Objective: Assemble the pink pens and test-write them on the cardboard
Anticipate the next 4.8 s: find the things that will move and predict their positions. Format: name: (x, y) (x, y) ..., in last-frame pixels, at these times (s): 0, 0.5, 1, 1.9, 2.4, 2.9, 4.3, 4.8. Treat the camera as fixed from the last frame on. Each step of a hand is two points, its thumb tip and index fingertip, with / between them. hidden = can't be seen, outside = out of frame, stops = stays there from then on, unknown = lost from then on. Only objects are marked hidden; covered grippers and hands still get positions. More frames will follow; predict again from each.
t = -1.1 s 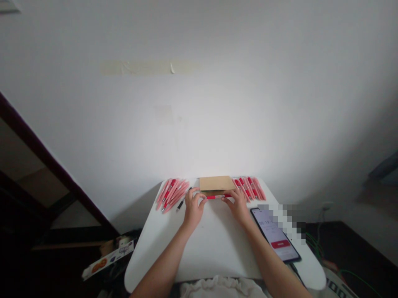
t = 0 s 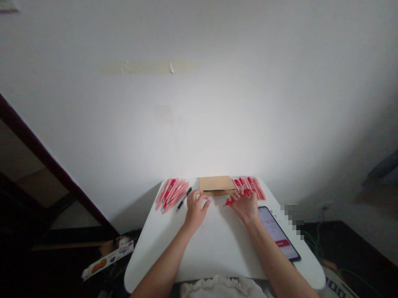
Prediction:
pink pen with red grip: (237, 198) (237, 198) (237, 198) (236, 197) (238, 193) (236, 190) (221, 181) (220, 182)
brown folded cardboard: (217, 185) (217, 185) (217, 185) (217, 185) (217, 187) (218, 189) (218, 200) (219, 199)
left hand: (208, 201)/(208, 199) (207, 200)/(207, 199) (207, 200)/(207, 199) (210, 203)/(211, 191) (210, 205)/(210, 197) (210, 206)/(209, 200) (207, 209)/(211, 201) (207, 208)/(211, 201)
right hand: (248, 187)/(244, 196) (247, 188)/(244, 196) (246, 187)/(242, 196) (247, 185)/(240, 192) (243, 185)/(237, 183) (234, 189)/(234, 189) (214, 185)/(214, 188) (213, 186)/(213, 188)

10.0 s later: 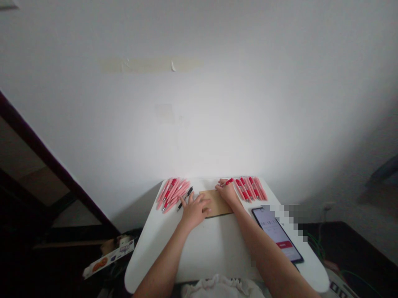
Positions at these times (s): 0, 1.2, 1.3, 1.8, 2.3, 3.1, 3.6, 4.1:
pink pen with red grip: (226, 183) (232, 183) (232, 184) (234, 183) (240, 186) (238, 185) (246, 178) (256, 183)
brown folded cardboard: (218, 203) (219, 203) (219, 203) (220, 203) (219, 202) (219, 202) (220, 199) (218, 194)
left hand: (210, 210)/(211, 200) (210, 210)/(211, 200) (210, 210)/(211, 200) (210, 210)/(211, 200) (209, 210)/(211, 200) (210, 212)/(211, 200) (211, 209)/(211, 198) (209, 202)/(210, 193)
right hand: (218, 187)/(220, 189) (221, 179)/(224, 183) (222, 179)/(224, 182) (234, 180)/(230, 181) (255, 179)/(239, 187) (242, 177)/(234, 181) (244, 181)/(243, 179) (259, 185)/(258, 185)

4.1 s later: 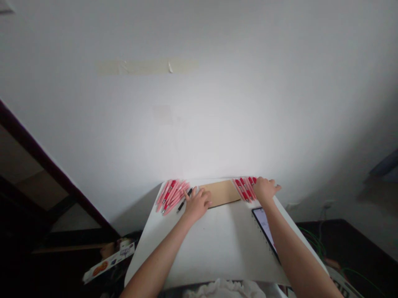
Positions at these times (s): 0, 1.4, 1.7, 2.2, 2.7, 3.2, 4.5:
black pen: (184, 200) (184, 200) (184, 200) (184, 200) (194, 194) (195, 194) (218, 200)
left hand: (210, 202)/(210, 194) (208, 194)/(210, 189) (209, 195)/(210, 188) (202, 203)/(199, 192) (190, 201)/(188, 196) (188, 201)/(186, 200) (207, 205)/(208, 202)
right hand: (259, 184)/(258, 184) (250, 180)/(250, 177) (233, 187)/(231, 184) (228, 197)/(223, 193) (223, 205)/(219, 206) (224, 206)/(220, 207) (225, 199)/(221, 197)

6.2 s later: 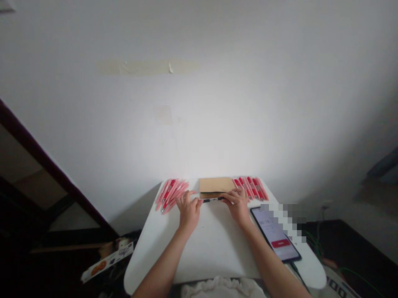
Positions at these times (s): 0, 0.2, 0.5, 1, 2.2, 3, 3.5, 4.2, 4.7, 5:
black pen: (213, 199) (213, 199) (213, 200) (213, 199) (213, 200) (214, 199) (214, 199) (215, 198) (222, 194) (223, 194)
left hand: (200, 201)/(201, 203) (201, 202)/(202, 199) (200, 201)/(201, 202) (201, 202)/(202, 201) (202, 203)/(201, 202) (201, 202)/(201, 202) (203, 202)/(201, 201) (200, 201)/(200, 202) (194, 200)/(195, 202) (188, 201)/(188, 202)
right hand: (223, 198)/(220, 196) (224, 197)/(221, 196) (224, 197)/(221, 196) (224, 197)/(221, 195) (225, 196)/(221, 196) (224, 197)/(221, 196) (224, 197)/(221, 196) (226, 196)/(223, 195) (231, 193)/(227, 191) (232, 193)/(228, 191)

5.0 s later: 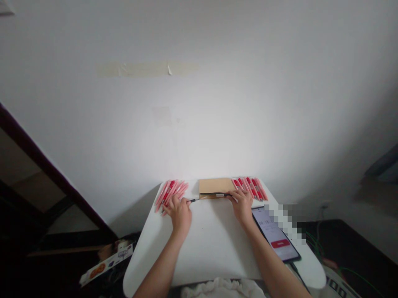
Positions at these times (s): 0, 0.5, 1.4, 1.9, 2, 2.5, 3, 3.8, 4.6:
black pen: (221, 195) (221, 195) (221, 198) (219, 204) (219, 204) (220, 204) (221, 206) (224, 204) (224, 204)
thin pen refill: hidden hidden (206, 199) (209, 208) (209, 208) (209, 208) (209, 207) (204, 204) (203, 204)
left hand: (187, 202)/(187, 203) (190, 205)/(188, 205) (198, 203)/(199, 200) (205, 210)/(207, 209) (205, 210)/(207, 209) (205, 211)/(207, 209) (205, 211)/(206, 210) (200, 207)/(201, 206) (200, 209)/(200, 210)
right hand: (231, 194)/(226, 192) (230, 193)/(226, 193) (224, 199)/(221, 197) (219, 205)/(215, 201) (220, 205)/(215, 198) (219, 204)/(217, 201) (220, 207)/(216, 205) (224, 204)/(220, 203) (225, 204)/(220, 203)

